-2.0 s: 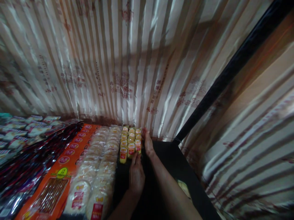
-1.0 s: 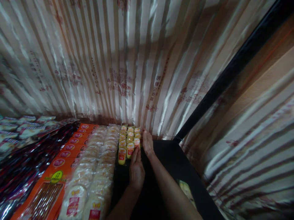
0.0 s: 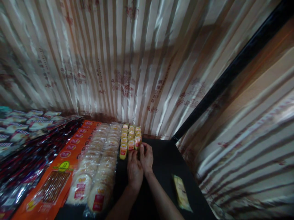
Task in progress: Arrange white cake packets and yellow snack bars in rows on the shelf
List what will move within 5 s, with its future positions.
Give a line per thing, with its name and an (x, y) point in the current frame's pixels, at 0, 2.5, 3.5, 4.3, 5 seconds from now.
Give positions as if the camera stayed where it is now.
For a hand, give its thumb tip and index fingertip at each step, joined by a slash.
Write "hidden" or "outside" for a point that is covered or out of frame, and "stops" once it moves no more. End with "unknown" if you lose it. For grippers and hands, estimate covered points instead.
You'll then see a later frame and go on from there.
small yellow snack packet with orange label: hidden hidden outside (126, 199) (121, 165)
left hand: (136, 159)/(138, 151) outside outside (124, 214)/(123, 193) (125, 183)/(123, 170)
right hand: (143, 146)/(142, 145) outside outside (128, 202)/(129, 189) (124, 169)/(125, 161)

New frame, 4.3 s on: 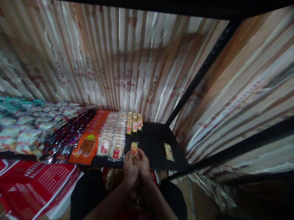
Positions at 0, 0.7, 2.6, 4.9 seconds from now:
small yellow snack packet with orange label: (134, 149) (130, 135) stops
left hand: (133, 159)/(132, 151) (133, 145)/(131, 140) (138, 172)/(140, 167) unknown
right hand: (135, 154)/(135, 150) (132, 139)/(131, 135) unknown

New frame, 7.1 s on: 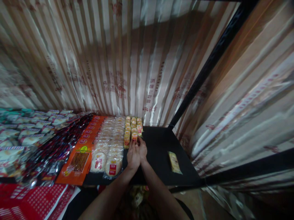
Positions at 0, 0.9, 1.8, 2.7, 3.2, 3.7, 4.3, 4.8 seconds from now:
small yellow snack packet with orange label: hidden hidden hidden hidden (126, 198) (133, 183) (143, 152) (143, 139)
left hand: (136, 146)/(137, 142) (137, 152)/(137, 149) (122, 203)/(127, 200) (117, 201)/(118, 194) (119, 205)/(121, 196) (128, 192)/(129, 181) (142, 159)/(140, 153) (144, 143)/(141, 140)
right hand: (137, 142)/(138, 137) (138, 151)/(137, 146) (127, 198)/(121, 194) (121, 201)/(116, 194) (128, 206)/(127, 196) (138, 193)/(135, 180) (146, 158)/(144, 151) (145, 143)/(145, 138)

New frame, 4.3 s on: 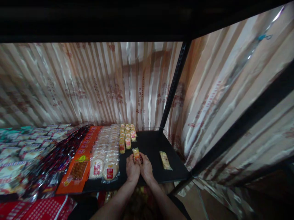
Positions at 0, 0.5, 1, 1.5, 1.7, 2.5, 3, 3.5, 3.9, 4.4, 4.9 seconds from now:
small yellow snack packet with orange label: (136, 154) (137, 142) (134, 137) (133, 137) (133, 138) stops
left hand: (135, 160)/(134, 155) (136, 146)/(134, 143) (136, 145)/(135, 141) (135, 145)/(135, 141) unknown
right hand: (139, 159)/(138, 153) (139, 146)/(139, 142) (136, 142)/(136, 138) (136, 143)/(135, 137) (136, 143)/(135, 137) (138, 151)/(136, 145) (140, 181)/(135, 173) (132, 209)/(125, 206) unknown

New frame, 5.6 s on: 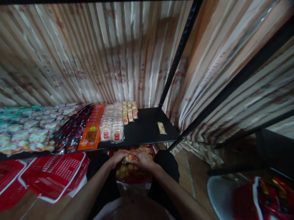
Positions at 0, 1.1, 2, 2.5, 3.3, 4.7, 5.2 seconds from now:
small yellow snack packet with red label: (130, 158) (136, 127) (137, 115) stops
left hand: (128, 156)/(131, 155) (135, 129)/(135, 127) (137, 121)/(138, 116) (137, 121)/(138, 117) (137, 133)/(140, 131) (129, 166)/(129, 158) (128, 163)/(131, 159)
right hand: (132, 160)/(129, 155) (138, 129)/(137, 127) (138, 118)/(139, 115) (138, 119)/(137, 114) (140, 131)/(138, 128) (132, 165)/(130, 161) unknown

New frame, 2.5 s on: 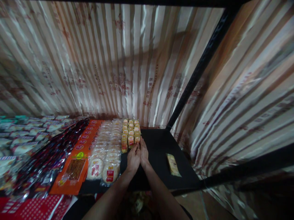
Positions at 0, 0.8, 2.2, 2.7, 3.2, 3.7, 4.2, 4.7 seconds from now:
small yellow snack packet with orange label: hidden hidden hidden (126, 216) (133, 219) (134, 198) (133, 173) (132, 156)
left hand: (138, 150)/(140, 144) (138, 173)/(142, 168) outside/(124, 205) outside/(126, 214) outside/(132, 213) (128, 205)/(132, 193) (129, 182)/(130, 171) (130, 165)/(131, 155)
right hand: (139, 145)/(139, 138) (142, 168)/(139, 161) outside/(125, 211) unknown

